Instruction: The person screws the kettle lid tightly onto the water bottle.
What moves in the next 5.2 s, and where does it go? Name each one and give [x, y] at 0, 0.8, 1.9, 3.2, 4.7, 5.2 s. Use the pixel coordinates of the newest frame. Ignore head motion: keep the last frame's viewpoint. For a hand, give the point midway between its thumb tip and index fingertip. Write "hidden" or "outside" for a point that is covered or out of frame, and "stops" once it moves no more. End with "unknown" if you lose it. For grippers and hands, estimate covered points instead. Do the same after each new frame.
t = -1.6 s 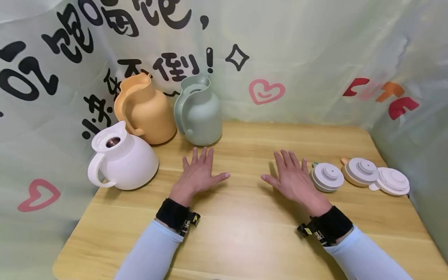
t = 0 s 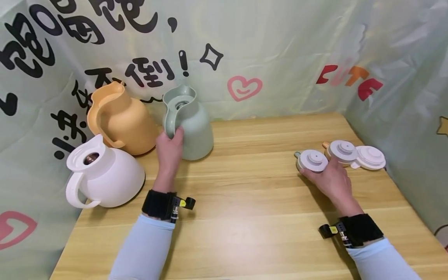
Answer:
green thermos jug: [189, 126] [216, 143] [236, 144] stops
green lid with white underside: [312, 163] [300, 134] [264, 83] [234, 111] [237, 114] [237, 115]
left hand: [185, 128] [235, 162] [245, 167] stops
right hand: [321, 162] [309, 134] [270, 72] [232, 111] [233, 108] [234, 112]

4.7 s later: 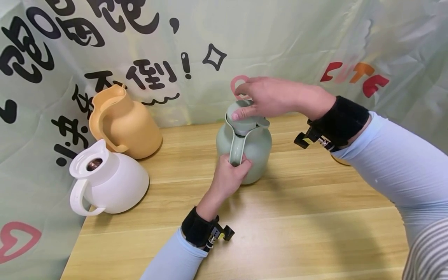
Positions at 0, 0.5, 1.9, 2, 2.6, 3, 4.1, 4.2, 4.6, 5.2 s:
right hand: [239, 109] [240, 114] [248, 114] [246, 110] [248, 114] [250, 111] [249, 114] [250, 114] [251, 114] [245, 116]

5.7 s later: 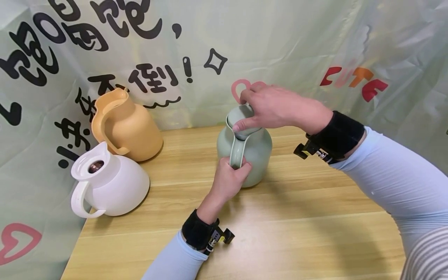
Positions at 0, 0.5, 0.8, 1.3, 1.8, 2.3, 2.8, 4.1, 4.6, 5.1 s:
green thermos jug: [245, 151] [245, 151] [245, 151] [245, 151] [245, 152] [245, 152] [245, 151] [245, 148] [244, 141] [243, 141]
left hand: [250, 170] [249, 170] [250, 170] [250, 170] [250, 169] [250, 169] [250, 170] [259, 167] [260, 163] [243, 178]
right hand: [246, 117] [242, 120] [245, 118] [242, 119] [244, 119] [243, 119] [248, 121] [249, 119] [261, 115] [245, 156]

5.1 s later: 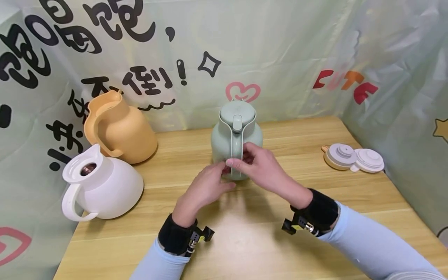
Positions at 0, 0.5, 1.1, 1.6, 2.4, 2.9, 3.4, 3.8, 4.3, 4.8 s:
green thermos jug: [237, 143] [242, 146] [264, 139] [303, 118] [325, 113] stops
green lid with white underside: [237, 114] [244, 114] [269, 106] [316, 86] [344, 80] stops
left hand: [237, 179] [241, 197] [244, 202] [244, 202] [242, 202] [237, 198] [215, 184] [173, 172] [81, 177] [75, 182]
right hand: [238, 158] [254, 154] [292, 133] [332, 110] [356, 102] [363, 99] [344, 112] [301, 143] [282, 156] [276, 162]

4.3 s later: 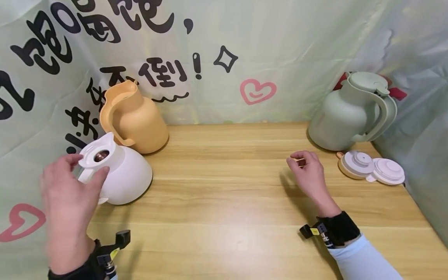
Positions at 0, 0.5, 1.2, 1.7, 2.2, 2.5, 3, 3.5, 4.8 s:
white thermos jug: [120, 172] [118, 172] [123, 172] [155, 169] [199, 162] [218, 158] [233, 156] stops
left hand: [94, 164] [89, 169] [104, 177] [140, 171] [188, 160] [210, 156] [227, 153] stops
right hand: [295, 158] [288, 164] [286, 168] [288, 169] [292, 168] [299, 167] [336, 159] [382, 164] [386, 163]

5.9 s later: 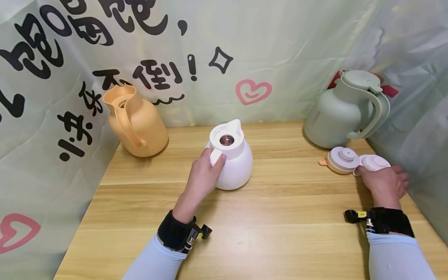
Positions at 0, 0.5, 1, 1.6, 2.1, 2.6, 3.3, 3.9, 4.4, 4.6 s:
white lid: [374, 164] [382, 160] [361, 151] [314, 148] [296, 147] [288, 145] [278, 139] [251, 117] [230, 134] [231, 135]
left hand: [224, 155] [224, 155] [224, 155] [224, 155] [224, 155] [225, 155] [225, 155] [236, 158] stops
right hand: [386, 170] [391, 162] [368, 152] [317, 148] [304, 144] [299, 135] [291, 129] [258, 113] [235, 136] [236, 138]

